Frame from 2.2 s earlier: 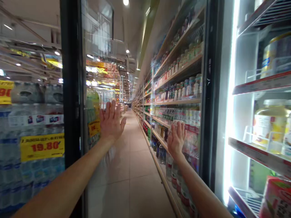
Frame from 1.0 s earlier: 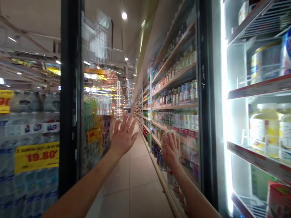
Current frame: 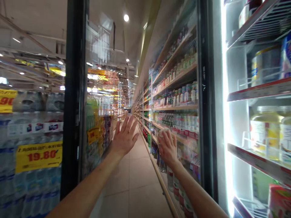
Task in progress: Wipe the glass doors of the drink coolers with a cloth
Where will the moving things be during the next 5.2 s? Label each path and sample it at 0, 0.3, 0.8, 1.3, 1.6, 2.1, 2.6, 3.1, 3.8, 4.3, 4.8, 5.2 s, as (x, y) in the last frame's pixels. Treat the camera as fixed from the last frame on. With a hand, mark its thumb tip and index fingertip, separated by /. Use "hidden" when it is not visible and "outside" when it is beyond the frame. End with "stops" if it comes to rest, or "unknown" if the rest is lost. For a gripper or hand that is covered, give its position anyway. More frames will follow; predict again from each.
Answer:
small white cloth: (164, 133) (169, 132) (181, 127) (184, 116) (164, 116) (158, 108) (162, 99) (149, 105) (98, 124) (112, 133) (133, 140) (143, 148)
right hand: (161, 145)/(157, 136) (166, 142)/(163, 133) (176, 135)/(177, 125) (180, 122)/(181, 112) (162, 126)/(157, 118) (157, 117)/(153, 110) (158, 109)/(156, 100) (145, 114)/(143, 104) (96, 141)/(90, 133) (109, 149)/(103, 140) (128, 153)/(124, 143) (137, 160)/(133, 150)

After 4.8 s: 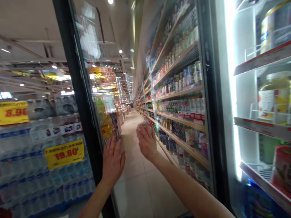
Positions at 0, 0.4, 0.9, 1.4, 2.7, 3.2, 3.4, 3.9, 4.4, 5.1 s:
small white cloth: (143, 127) (154, 133) (163, 130) (179, 128) (180, 125) (191, 117) (169, 125) (169, 121) (169, 121) (167, 119)
left hand: (123, 151)/(120, 139) (126, 157)/(124, 145) (133, 151)/(132, 139) (141, 146)/(139, 136) (144, 145)/(143, 135) (152, 129)/(152, 119) stops
right hand: (141, 139)/(136, 130) (150, 143)/(145, 136) (160, 142)/(156, 133) (174, 138)/(172, 129) (177, 136)/(173, 127) (187, 124)/(186, 115) (170, 135)/(164, 129) (170, 132)/(164, 125) (169, 130)/(163, 123) (168, 128)/(162, 122)

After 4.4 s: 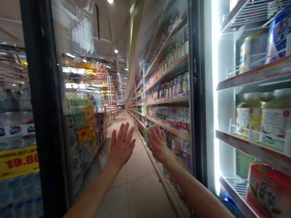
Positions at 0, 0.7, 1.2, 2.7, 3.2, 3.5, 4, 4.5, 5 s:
small white cloth: (153, 130) (152, 127) (152, 118) (181, 97) (175, 92) (144, 88) (181, 90) (164, 87) (141, 88)
left hand: (134, 139)/(134, 127) (134, 139)/(134, 127) (129, 125)/(126, 111) (124, 115)/(122, 103) (124, 114)/(122, 101) (120, 109)/(120, 96) (122, 108)/(120, 97) (116, 106)/(116, 95) (103, 107)/(103, 95)
right hand: (152, 140)/(147, 132) (152, 138)/(146, 131) (151, 131)/(145, 123) (177, 101)/(177, 94) (170, 98)/(170, 89) (143, 100)/(138, 91) (175, 92)/(176, 85) (158, 95)/(157, 85) (136, 98)/(133, 90)

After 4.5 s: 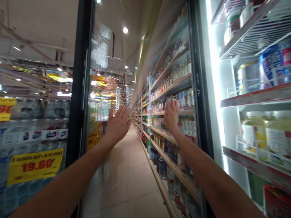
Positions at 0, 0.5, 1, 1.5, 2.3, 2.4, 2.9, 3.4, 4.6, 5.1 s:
small white cloth: (171, 103) (151, 103) (128, 109) (90, 137) (174, 103) (169, 105) (172, 114) (170, 117) (171, 139) (163, 137)
left hand: (130, 119)/(130, 109) (120, 119)/(120, 109) (100, 128)/(103, 115) (79, 136)/(80, 119) (124, 128)/(124, 115) (131, 130)/(131, 117) (136, 132)/(133, 119) (136, 135)/(136, 120) (138, 135)/(138, 124) (160, 146)/(166, 138)
right hand: (166, 109)/(165, 101) (147, 112)/(144, 104) (126, 119)/(120, 111) (89, 155)/(81, 150) (169, 108)/(169, 100) (164, 114)/(163, 104) (170, 122)/(168, 112) (168, 126)/(167, 116) (167, 151)/(163, 142) (175, 154)/(178, 142)

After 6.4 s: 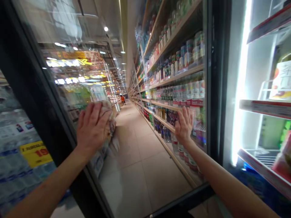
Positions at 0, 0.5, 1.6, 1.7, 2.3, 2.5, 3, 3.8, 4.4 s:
small white cloth: (104, 109) (105, 124) (151, 96) (164, 104) (188, 106) (194, 129) (190, 128) (152, 105) (120, 121)
left hand: (110, 123)/(113, 112) (106, 140)/(114, 130) (151, 112)/(159, 102) (161, 118)/(170, 108) (189, 118)/(195, 112) (194, 138)/(198, 133) (187, 137)/(195, 132) (149, 117)/(158, 108) (117, 136)/(127, 127)
right hand: (177, 122)/(178, 110) (176, 122)/(178, 110) (182, 125)/(183, 114) (187, 128)/(188, 115) (202, 129)/(205, 118) (203, 130)/(206, 119) (203, 129)/(206, 117) (172, 116)/(173, 103) (162, 122)/(160, 109)

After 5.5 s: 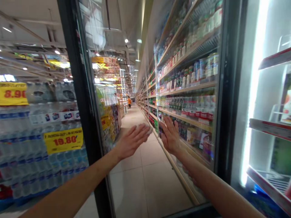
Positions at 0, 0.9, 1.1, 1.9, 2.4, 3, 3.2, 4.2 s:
small white cloth: (146, 129) (165, 107) (174, 131) (193, 102) (202, 108) (190, 111) (179, 108) (137, 101)
left hand: (142, 140)/(150, 133) (162, 119)/(171, 110) (170, 139)/(179, 135) (191, 113)/(198, 107) (201, 118)/(206, 115) (187, 120)/(195, 115) (177, 116)/(187, 112) (131, 110)/(141, 103)
right hand: (163, 134)/(160, 122) (183, 128)/(182, 117) (187, 129)/(188, 118) (208, 130)/(210, 118) (216, 131)/(220, 120) (203, 120)/(206, 109) (195, 118)/(198, 106) (179, 110)/(180, 97)

